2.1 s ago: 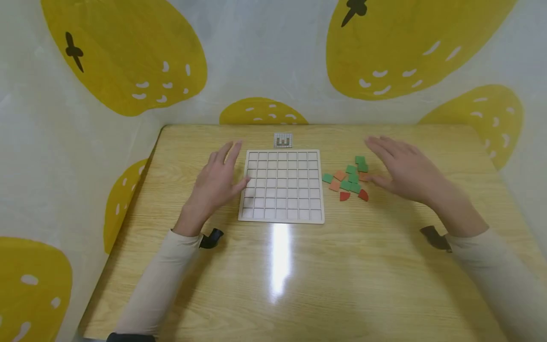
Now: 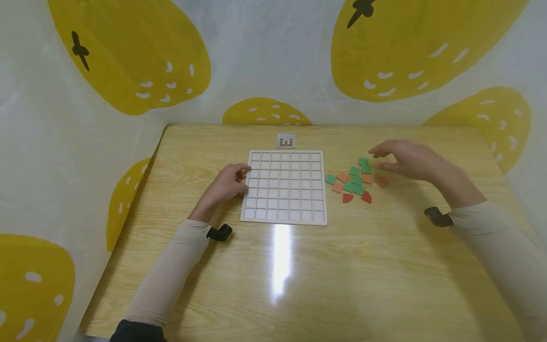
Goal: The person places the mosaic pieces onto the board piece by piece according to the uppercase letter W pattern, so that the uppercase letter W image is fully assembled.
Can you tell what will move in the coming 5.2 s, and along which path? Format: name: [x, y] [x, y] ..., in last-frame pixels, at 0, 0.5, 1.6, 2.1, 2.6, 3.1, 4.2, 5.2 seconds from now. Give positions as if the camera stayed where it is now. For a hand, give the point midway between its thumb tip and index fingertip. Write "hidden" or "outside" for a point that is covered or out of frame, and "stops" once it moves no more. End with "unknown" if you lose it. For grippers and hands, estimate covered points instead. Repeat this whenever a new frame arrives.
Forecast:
right hand: [382, 162] [382, 162] [375, 161] [375, 162] [374, 164] [376, 164] [377, 165] [362, 162]

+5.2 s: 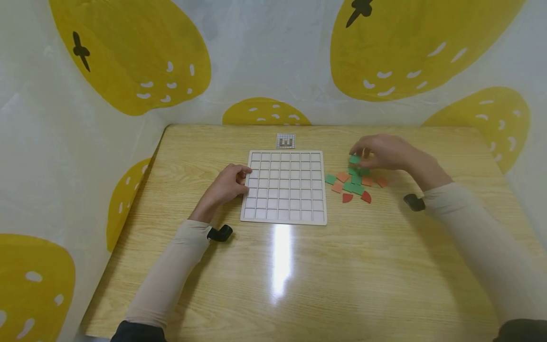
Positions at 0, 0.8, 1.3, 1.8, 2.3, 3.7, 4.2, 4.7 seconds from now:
green square tile: [355, 160] [335, 161] [324, 165] [313, 168] [308, 172] stops
right hand: [361, 161] [341, 162] [330, 168] [319, 170] [313, 174] [325, 174] [341, 176] [350, 179]

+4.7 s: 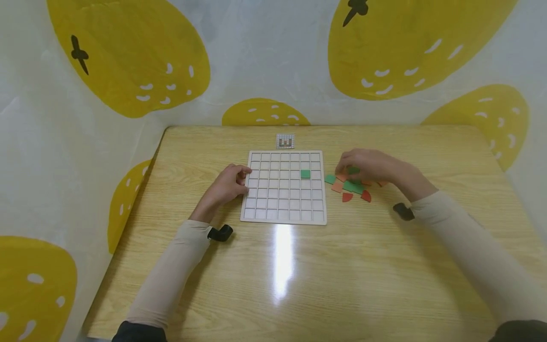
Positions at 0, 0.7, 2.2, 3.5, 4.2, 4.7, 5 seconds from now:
orange square tile: [341, 177] [341, 175] [341, 172] [329, 169] [319, 175] [314, 178] [311, 179]
right hand: [350, 177] [349, 177] [350, 175] [335, 171] [327, 176] [320, 180] [317, 182]

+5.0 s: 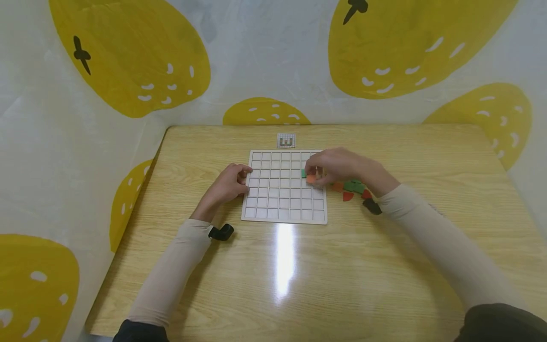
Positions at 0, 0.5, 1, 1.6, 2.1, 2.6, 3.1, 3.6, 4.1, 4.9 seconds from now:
right hand: [318, 181] [312, 181] [314, 184] [325, 175] [337, 177] stops

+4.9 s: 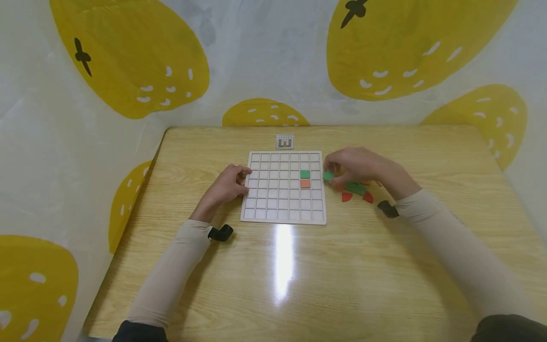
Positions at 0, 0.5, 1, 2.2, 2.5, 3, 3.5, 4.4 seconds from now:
green square tile: [328, 176] [321, 180] [315, 185] [305, 193] stops
right hand: [336, 179] [329, 183] [322, 188] [312, 194] [312, 193] [324, 191] [340, 193] [356, 202]

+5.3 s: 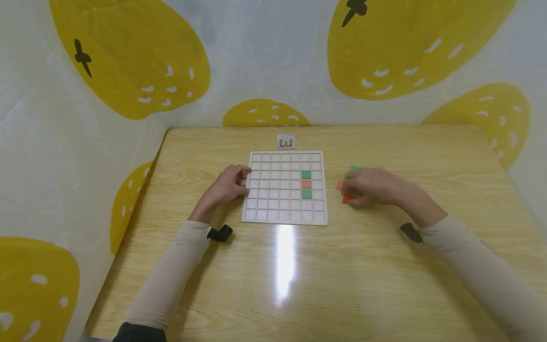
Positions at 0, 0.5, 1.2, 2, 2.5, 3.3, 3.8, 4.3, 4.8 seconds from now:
red quarter-circle tile: [346, 199] [344, 197] [332, 195] [315, 200] [309, 203] stops
right hand: [356, 201] [352, 198] [342, 198] [323, 201] [317, 203] [315, 203] [326, 195] [345, 187] [357, 189]

